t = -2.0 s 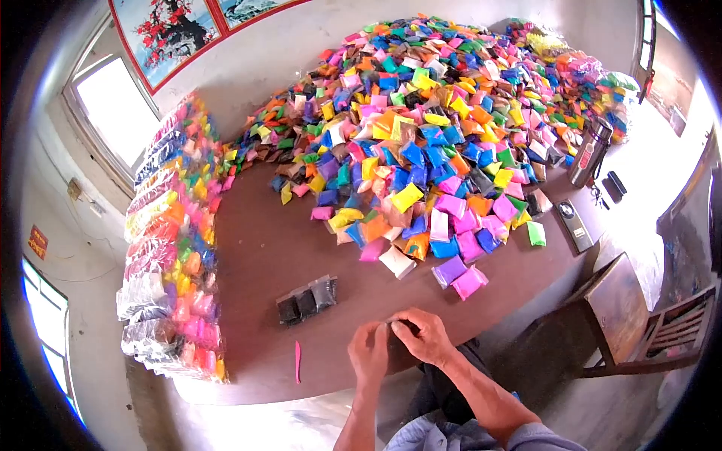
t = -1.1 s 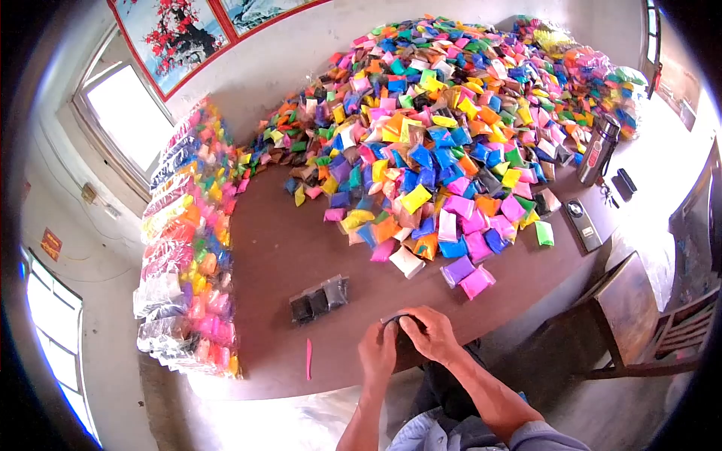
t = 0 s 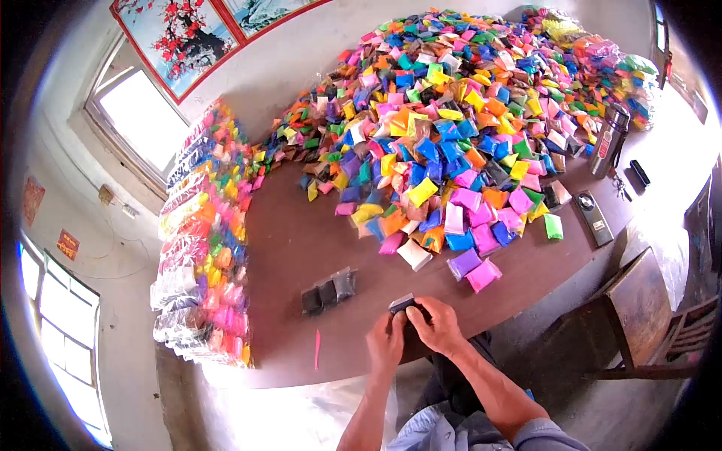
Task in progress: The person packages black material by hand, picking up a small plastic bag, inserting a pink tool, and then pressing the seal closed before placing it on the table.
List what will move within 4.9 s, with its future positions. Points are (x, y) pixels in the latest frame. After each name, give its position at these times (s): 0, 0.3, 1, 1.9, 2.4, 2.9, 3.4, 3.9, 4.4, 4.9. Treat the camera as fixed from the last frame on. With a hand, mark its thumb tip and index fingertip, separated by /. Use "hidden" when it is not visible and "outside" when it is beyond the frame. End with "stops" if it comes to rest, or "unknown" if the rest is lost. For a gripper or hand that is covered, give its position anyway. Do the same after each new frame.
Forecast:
small clear bag of black material: (404, 306) (408, 304) (406, 302) (406, 309) (403, 316) (401, 319) (400, 320) (401, 319) stops
pink plastic tool: (317, 350) (317, 350) (317, 350) (317, 350) (317, 350) (317, 350) (318, 346) (325, 347) (376, 337) (385, 314)
left hand: (399, 316)/(397, 320) (404, 316)/(401, 312) (402, 317)/(397, 311) (386, 316)/(394, 318) (365, 379)/(374, 379) (360, 388)/(357, 385) (318, 357)/(312, 356) (323, 354)/(319, 355) (368, 349)/(364, 346) (378, 321)/(378, 317)
right hand: (412, 309)/(414, 303) (417, 306)/(420, 298) (414, 309)/(419, 297) (414, 309)/(417, 301) (409, 313)/(409, 300) (409, 316)/(409, 300) (416, 323)/(414, 313) (416, 323)/(415, 315) (414, 331)/(411, 322) (411, 332)/(409, 324)

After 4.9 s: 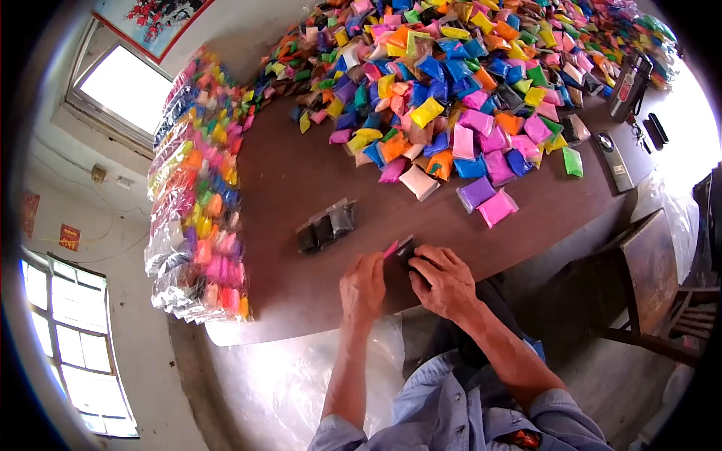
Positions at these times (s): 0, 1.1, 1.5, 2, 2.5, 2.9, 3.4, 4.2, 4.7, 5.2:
pink plastic tool: (388, 251) (395, 246) (402, 259) (405, 258) (404, 262) (392, 254) (392, 253) (413, 253) (403, 263) (397, 261)
left hand: (379, 260)/(379, 255) (385, 254)/(385, 250) (391, 266)/(391, 263) (394, 267)/(393, 263) (392, 274)/(394, 269) (384, 264)/(384, 259) (383, 262)/(382, 257) (403, 259)/(402, 258) (391, 272)/(390, 268) (387, 269)/(385, 266)

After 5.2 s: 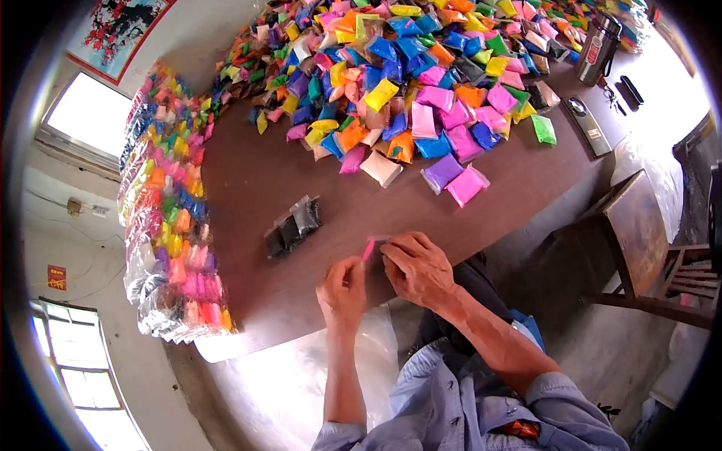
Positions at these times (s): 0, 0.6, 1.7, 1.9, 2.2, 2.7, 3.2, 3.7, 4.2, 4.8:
pink plastic tool: (367, 254) (371, 265) (359, 268) (345, 267) (355, 267) (359, 265) (351, 255) (350, 246) (356, 239) (365, 254)
left hand: (357, 264)/(355, 260) (360, 277)/(358, 274) (351, 283)/(350, 278) (346, 280)/(341, 278) (351, 281)/(349, 278) (353, 279)/(350, 275) (345, 265)/(344, 264) (344, 254)/(342, 253) (348, 247)/(345, 245) (355, 267)/(353, 264)
right hand: (392, 259)/(389, 252) (386, 260)/(386, 252) (387, 254)/(389, 253) (386, 255)/(389, 254) (386, 255)/(387, 252) (379, 269)/(382, 250) (386, 265)/(382, 255) (391, 264)/(381, 256) stops

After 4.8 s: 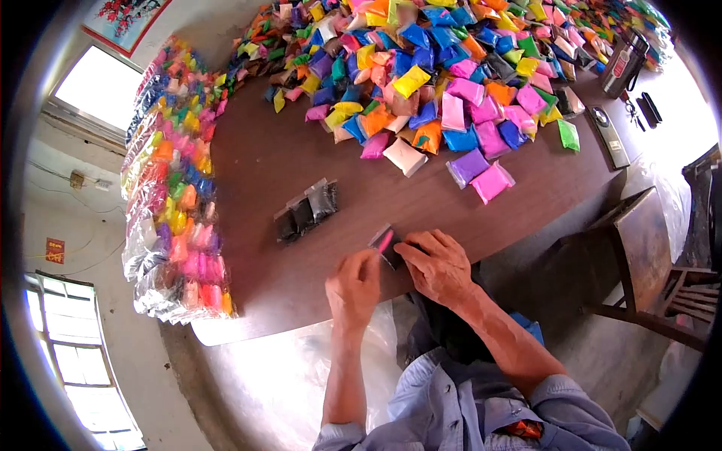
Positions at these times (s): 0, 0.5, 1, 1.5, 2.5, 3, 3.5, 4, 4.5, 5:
pink plastic tool: (384, 245) (388, 255) (376, 251) (380, 255) (370, 251) (355, 251) (351, 249) (384, 257) (396, 251) (400, 241)
left hand: (372, 257)/(370, 253) (378, 269)/(375, 265) (369, 264)/(365, 262) (369, 270)/(366, 265) (364, 262)/(361, 262) (351, 262)/(348, 263) (349, 260)/(347, 264) (379, 270)/(374, 269) (385, 264)/(383, 261) (391, 253)/(389, 252)
right hand: (412, 260)/(401, 248) (408, 255)/(401, 248) (407, 257)/(401, 253) (396, 240)/(389, 232) (397, 244)/(397, 235) (397, 248)/(392, 230) (404, 244)/(399, 233) (404, 274)/(399, 261) stops

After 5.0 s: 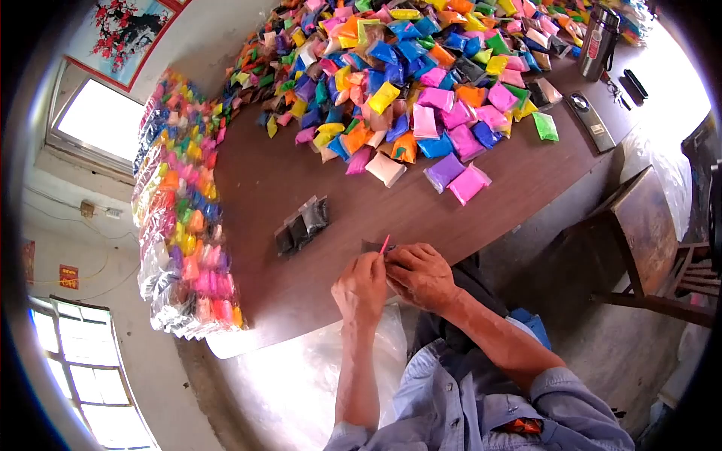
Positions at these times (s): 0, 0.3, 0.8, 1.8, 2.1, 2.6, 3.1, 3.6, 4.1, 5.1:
small clear bag of black material: (373, 250) (365, 256) (375, 260) (378, 264) (378, 263) (376, 263) (376, 263) (378, 262) (401, 245) (395, 247)
pink plastic tool: (384, 247) (350, 249) (363, 266) (372, 252) (374, 250) (371, 254) (368, 257) (343, 250) (378, 307) (286, 288)
left hand: (376, 259)/(375, 258) (344, 260)/(341, 261) (361, 277)/(357, 278) (364, 259)/(360, 257) (362, 258)/(359, 256) (363, 261)/(359, 260) (361, 267)/(358, 266) (338, 258)/(335, 258) (367, 307)/(366, 304) (285, 294)/(283, 295)
right hand: (390, 275)/(387, 268) (391, 275)/(389, 272) (390, 276)/(390, 269) (389, 280)/(386, 271) (390, 279)/(388, 271) (391, 278)/(387, 270) (391, 277)/(389, 271) (392, 274)/(390, 270) (411, 255)/(412, 250) (402, 282)/(398, 240)

